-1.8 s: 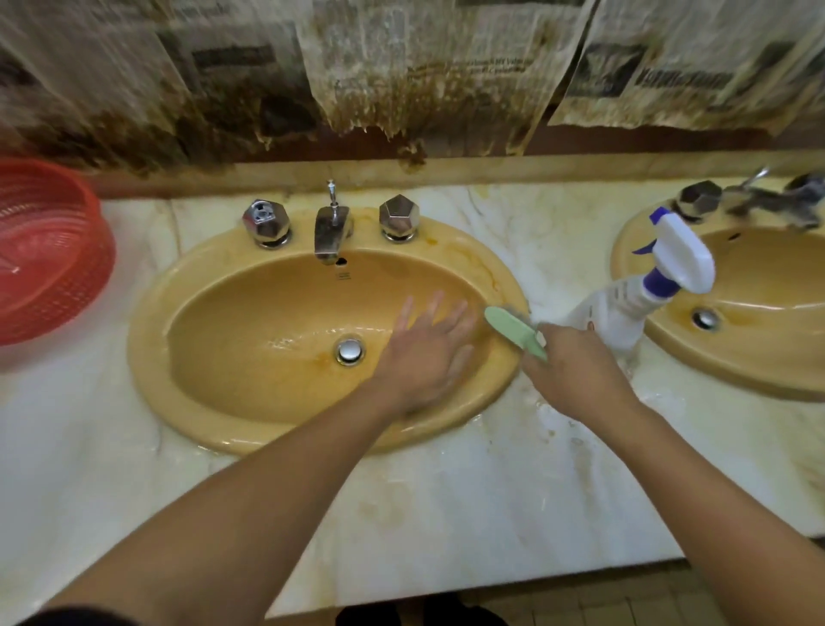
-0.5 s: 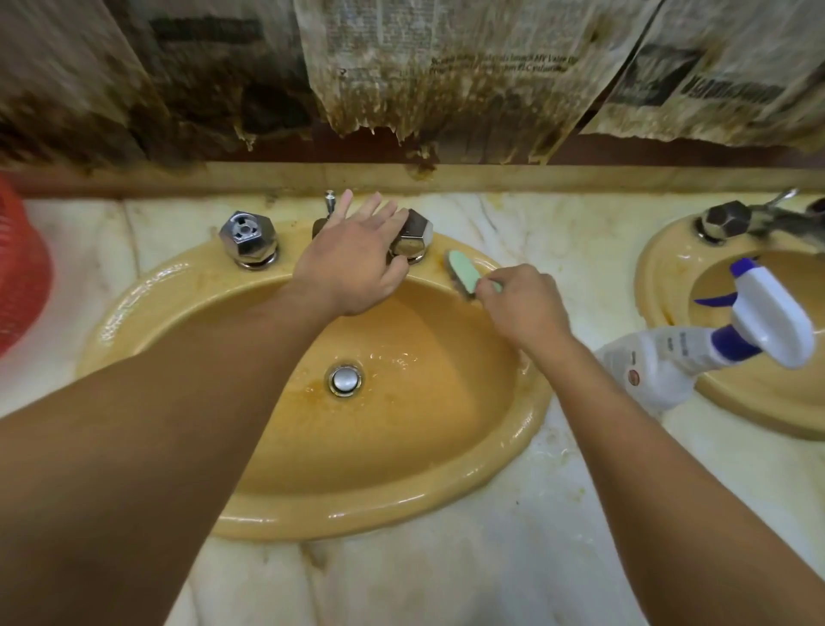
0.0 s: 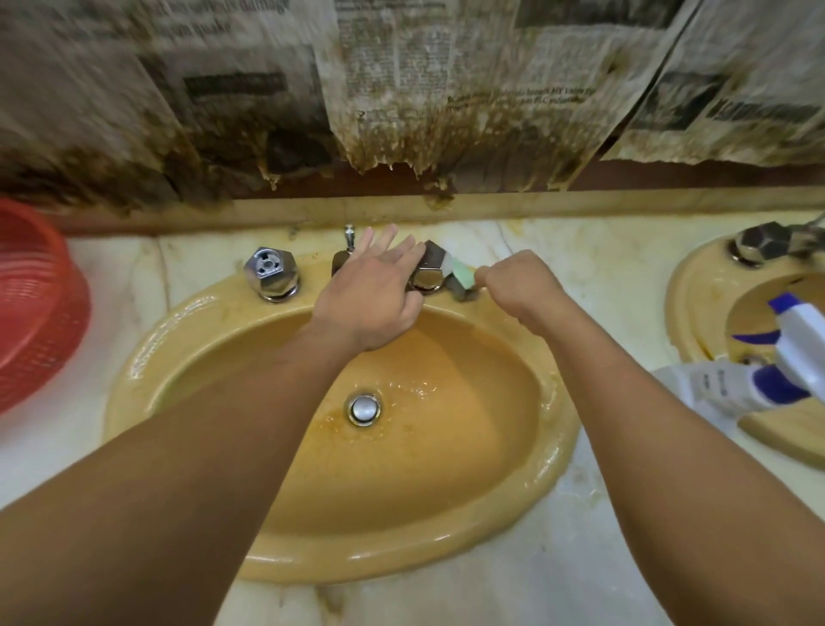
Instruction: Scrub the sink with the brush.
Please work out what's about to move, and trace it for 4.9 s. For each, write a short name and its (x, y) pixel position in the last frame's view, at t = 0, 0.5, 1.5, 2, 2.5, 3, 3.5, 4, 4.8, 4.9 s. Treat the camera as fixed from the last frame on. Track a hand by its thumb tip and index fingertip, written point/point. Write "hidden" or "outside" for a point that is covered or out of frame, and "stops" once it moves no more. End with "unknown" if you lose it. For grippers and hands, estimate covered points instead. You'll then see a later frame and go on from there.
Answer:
light green scrub brush: (464, 276) (502, 268) (547, 361) (479, 325) (496, 327) (404, 305) (331, 326) (305, 319) (413, 308) (381, 286)
left hand: (410, 286)/(418, 240) (411, 285)/(418, 244) (414, 283)/(424, 237) (282, 356)/(257, 307) (218, 359)/(240, 307) (231, 334)/(243, 295) (235, 334)/(241, 294) (238, 334)/(208, 286) (243, 339)/(233, 288) (249, 338)/(239, 286)
right hand: (480, 273)/(487, 280) (513, 273)/(528, 274) (563, 378)/(556, 395) (482, 340)/(487, 323) (495, 341)/(492, 340) (401, 329)/(409, 301) (328, 350)/(339, 325) (300, 343)/(312, 316) (425, 320)/(435, 331) (396, 294)/(405, 306)

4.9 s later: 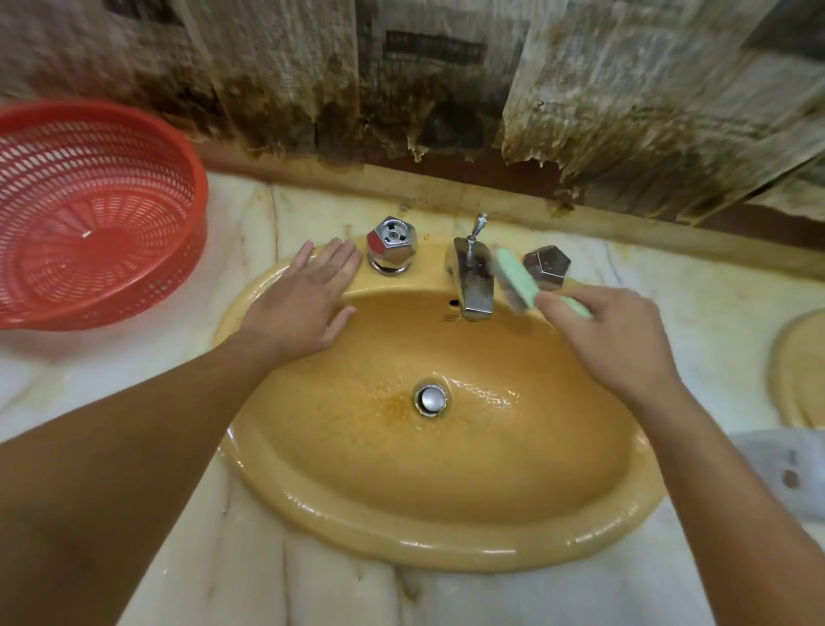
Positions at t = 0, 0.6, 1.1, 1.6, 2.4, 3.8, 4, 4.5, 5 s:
light green scrub brush: (522, 283) (485, 261) (479, 270) (502, 266) (506, 308) (429, 259) (426, 250) (425, 265) (517, 281)
left hand: (353, 304)/(352, 251) (358, 303)/(360, 249) (365, 302)/(360, 248) (365, 304)/(361, 250) (367, 306)/(361, 247) (373, 303)/(360, 235) stops
right hand: (541, 293)/(539, 308) (505, 253)/(521, 268) (496, 260)/(509, 271) (519, 271)/(525, 292) (510, 328)/(492, 350) (405, 245)/(425, 219) (405, 231)/(412, 209) (407, 233)/(426, 207) (526, 298)/(518, 293)

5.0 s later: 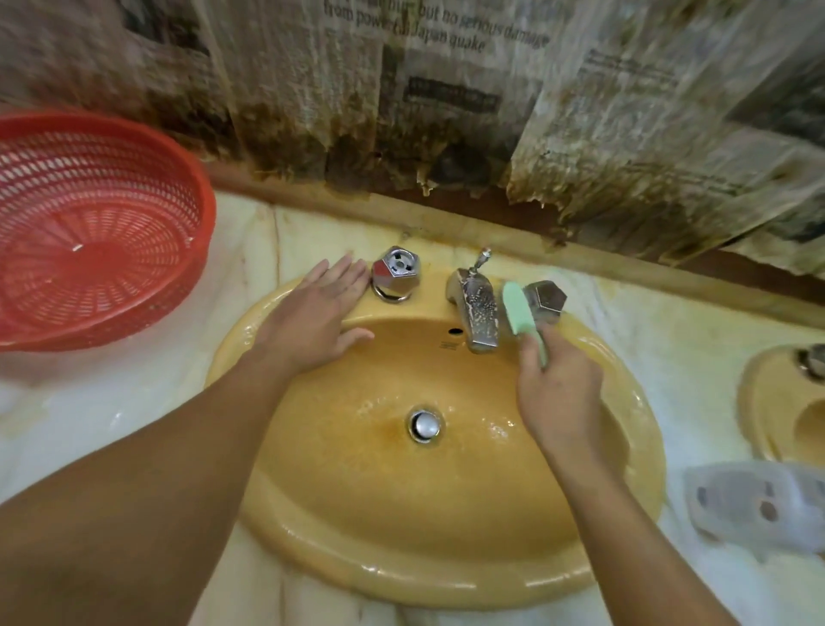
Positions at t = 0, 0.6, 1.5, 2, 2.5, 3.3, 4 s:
light green scrub brush: (521, 316) (505, 292) (559, 284) (524, 277) (428, 257) (418, 294) (342, 280)
left hand: (375, 328)/(367, 263) (378, 330)/(364, 269) (378, 331)/(363, 271) (382, 330)/(365, 272) (381, 328)/(366, 268) (374, 323)/(348, 262) (339, 329)/(294, 273)
right hand: (530, 333)/(520, 328) (518, 310)/(499, 316) (575, 276)/(572, 286) (550, 269)/(542, 272) (437, 231)/(435, 242) (436, 321)/(434, 308) (361, 283)/(359, 304)

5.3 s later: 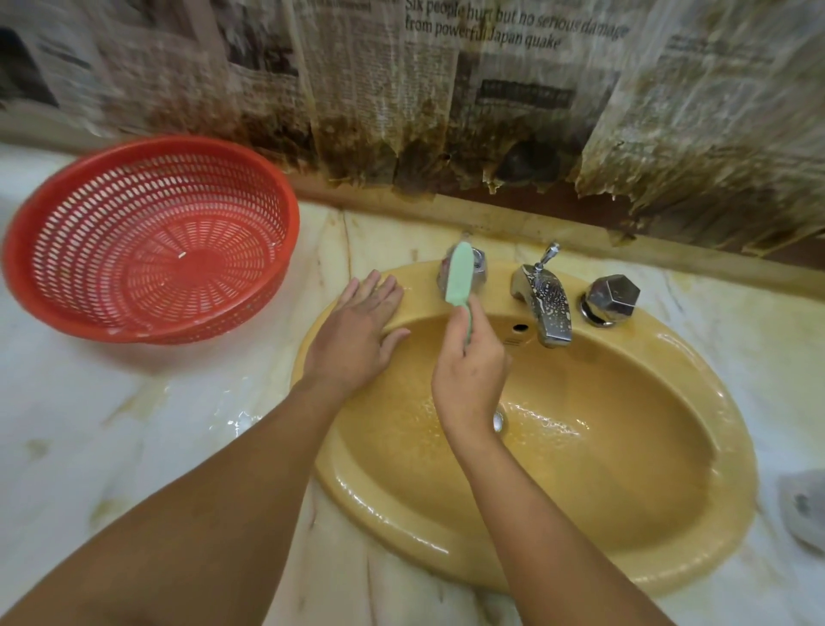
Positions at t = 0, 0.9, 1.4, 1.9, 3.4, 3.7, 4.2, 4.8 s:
light green scrub brush: (460, 281) (483, 249) (485, 239) (478, 230) (567, 238) (609, 301) (620, 325) (658, 310)
left hand: (407, 324)/(397, 281) (407, 324)/(396, 282) (408, 326)/(397, 284) (409, 326)/(396, 282) (425, 324)/(415, 277) (437, 324)/(424, 273) (439, 324)/(419, 266) (442, 324)/(417, 265)
right hand: (475, 311)/(457, 304) (514, 247)/(500, 275) (513, 214)/(519, 233) (472, 204)/(497, 205) (581, 237)/(586, 237) (628, 319)/(629, 311) (652, 340)/(648, 323) (665, 339)/(665, 364)

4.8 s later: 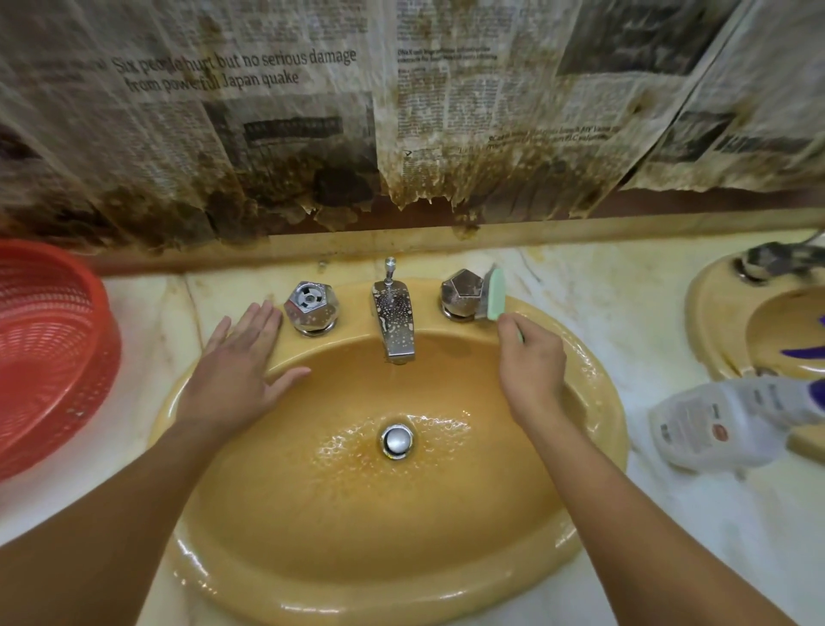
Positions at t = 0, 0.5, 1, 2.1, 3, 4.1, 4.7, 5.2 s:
light green scrub brush: (494, 297) (491, 275) (459, 260) (421, 279) (489, 274) (495, 278) (454, 290) (418, 300)
left hand: (306, 366)/(272, 311) (313, 364)/(279, 304) (317, 362)/(281, 307) (318, 360)/(283, 306) (320, 360)/(284, 305) stops
right hand: (510, 321)/(510, 347) (512, 286)/(511, 304) (464, 250)/(482, 249) (423, 260)/(443, 234) (491, 269)/(505, 267) (508, 287)/(508, 292) (408, 268)/(424, 273) (439, 299)/(453, 306)

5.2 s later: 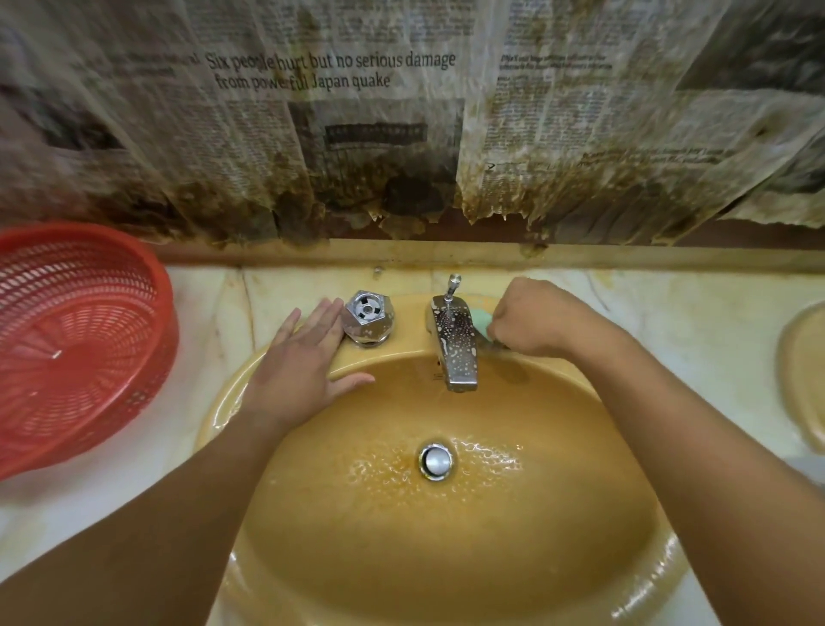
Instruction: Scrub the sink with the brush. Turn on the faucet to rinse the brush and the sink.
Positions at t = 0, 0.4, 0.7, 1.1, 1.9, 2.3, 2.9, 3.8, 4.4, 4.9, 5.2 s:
light green scrub brush: (481, 323) (485, 313) (485, 325) (404, 315) (406, 321) (512, 371) (432, 286) (568, 352) (482, 476) (467, 471) (473, 443)
left hand: (375, 373)/(342, 311) (374, 373)/(343, 311) (376, 373)/(345, 312) (376, 371)/(345, 309) (371, 374)/(342, 301) (376, 372)/(342, 304) (377, 371)/(346, 303) (372, 375)/(342, 329) (472, 419)/(476, 432) (455, 422)/(455, 433) (458, 398)/(466, 409)
right hand: (503, 323)/(520, 334) (504, 298)/(520, 300) (500, 311)/(527, 321) (408, 350)/(409, 335) (387, 363)/(421, 321) (523, 404)/(519, 368) (469, 280)/(458, 293) (595, 380)/(579, 366) (494, 458)/(480, 486) (511, 321)/(527, 305) (521, 322)/(506, 299)

